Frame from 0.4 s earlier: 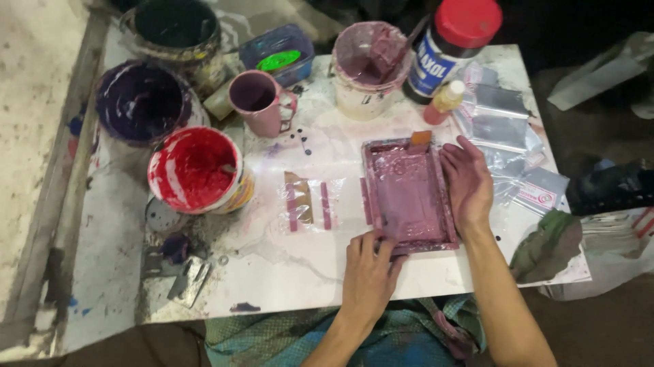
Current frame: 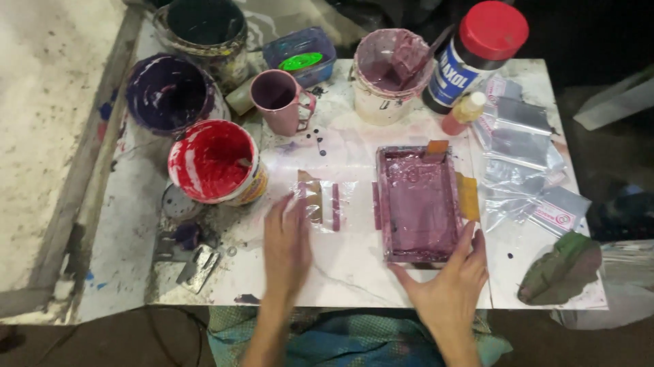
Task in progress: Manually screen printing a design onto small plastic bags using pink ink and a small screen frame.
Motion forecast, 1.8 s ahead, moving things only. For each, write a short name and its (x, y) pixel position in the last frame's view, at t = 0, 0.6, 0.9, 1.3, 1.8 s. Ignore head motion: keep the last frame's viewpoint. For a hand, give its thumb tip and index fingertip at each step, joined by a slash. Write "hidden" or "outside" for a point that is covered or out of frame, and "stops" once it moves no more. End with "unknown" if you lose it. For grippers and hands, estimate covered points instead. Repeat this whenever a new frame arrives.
small pink-inked screen printing frame: (419, 206) (426, 207) (445, 205) (410, 112) (383, 61)
left hand: (311, 224)/(303, 207) (297, 221)/(292, 189) (295, 221)/(292, 190) (292, 223)/(294, 194) (293, 223)/(295, 195)
right hand: (397, 261)/(472, 221) (396, 259)/(477, 220) (420, 264)/(504, 218) (390, 190)/(498, 114) (350, 111)/(440, 52)

